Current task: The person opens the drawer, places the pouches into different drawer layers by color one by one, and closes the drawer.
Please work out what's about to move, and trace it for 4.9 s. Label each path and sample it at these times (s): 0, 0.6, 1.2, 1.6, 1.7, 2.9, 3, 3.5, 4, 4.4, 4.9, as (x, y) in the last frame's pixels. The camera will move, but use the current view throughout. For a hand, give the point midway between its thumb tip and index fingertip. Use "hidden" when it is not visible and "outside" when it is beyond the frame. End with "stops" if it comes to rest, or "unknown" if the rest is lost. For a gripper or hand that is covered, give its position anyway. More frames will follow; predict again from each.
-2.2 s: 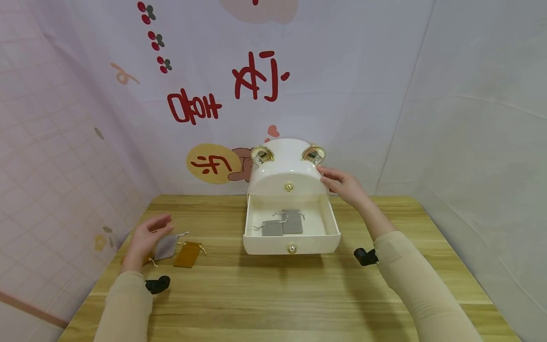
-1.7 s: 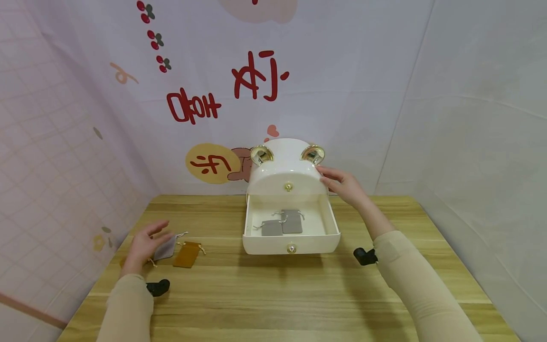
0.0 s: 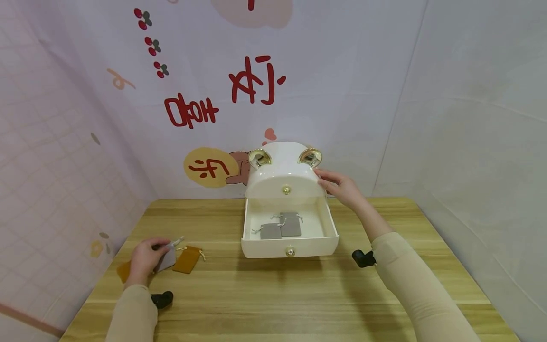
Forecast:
gray drawstring pouch: (167, 256) (166, 248) (181, 235) (203, 224) (207, 222) (285, 225) (290, 224) (302, 221) (301, 228) stops
left hand: (167, 247) (162, 234) (179, 221) (202, 210) (206, 209) (290, 207) (295, 207) (307, 205) (304, 201) (302, 207) (296, 225)

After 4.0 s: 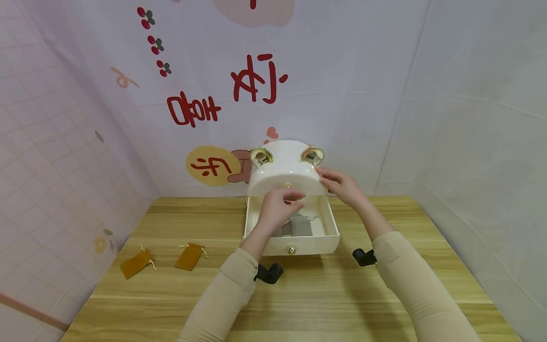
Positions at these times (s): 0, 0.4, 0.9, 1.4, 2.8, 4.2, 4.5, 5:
white rectangular drawer with gold knob: (291, 238) (291, 238) (291, 238) (291, 238) (292, 237) (290, 210) stops
left hand: (306, 200) (303, 205) (297, 223) (285, 238) (294, 252) (292, 217) (292, 212) (291, 209)

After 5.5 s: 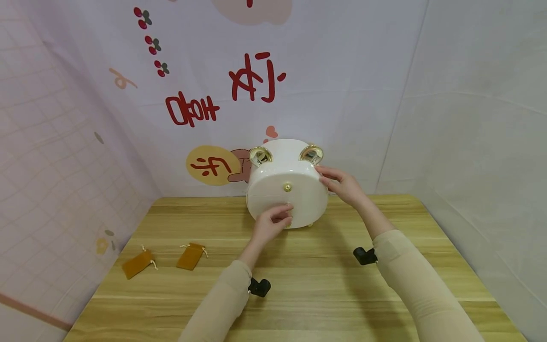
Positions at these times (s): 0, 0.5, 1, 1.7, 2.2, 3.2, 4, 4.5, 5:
white curved drawer with gold knob: (294, 222) (294, 222) (294, 222) (290, 221) (290, 221) (289, 232) (291, 243) stops
left hand: (293, 214) (292, 228) (289, 229) (290, 226) (290, 226) (292, 246) (294, 267) (294, 271) (287, 262)

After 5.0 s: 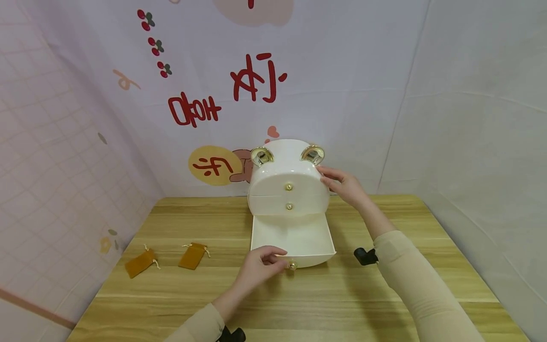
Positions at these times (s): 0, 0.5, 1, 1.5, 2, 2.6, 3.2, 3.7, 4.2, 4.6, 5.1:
orange drawstring pouch: (193, 256) (193, 256) (193, 256) (193, 256) (193, 256) (195, 259) (195, 259) (206, 250) (233, 236) (261, 233) (291, 237)
left hand: (288, 261) (258, 242) (226, 231) (207, 228) (202, 234) (201, 246) (200, 250) (209, 237) (234, 222) (261, 219) (293, 221)

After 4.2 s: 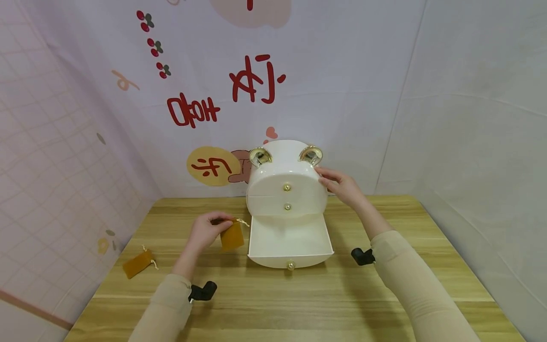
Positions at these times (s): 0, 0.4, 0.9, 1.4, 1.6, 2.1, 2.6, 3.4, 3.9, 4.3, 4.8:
orange drawstring pouch: (232, 236) (259, 233) (289, 237) (306, 233) (298, 246) stops
left hand: (233, 222) (260, 219) (291, 222) (305, 219) (305, 219) (296, 221) (260, 221) (194, 226) (169, 226) (157, 230) (151, 247)

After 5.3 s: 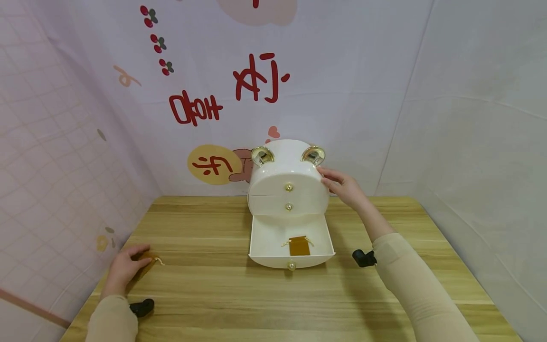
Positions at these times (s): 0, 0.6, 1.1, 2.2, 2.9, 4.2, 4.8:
orange drawstring pouch: (146, 265) (147, 270) (152, 270) (217, 241) (261, 233) (281, 242) (281, 242)
left hand: (148, 255) (151, 260) (153, 259) (217, 230) (261, 220) (279, 229) (287, 248)

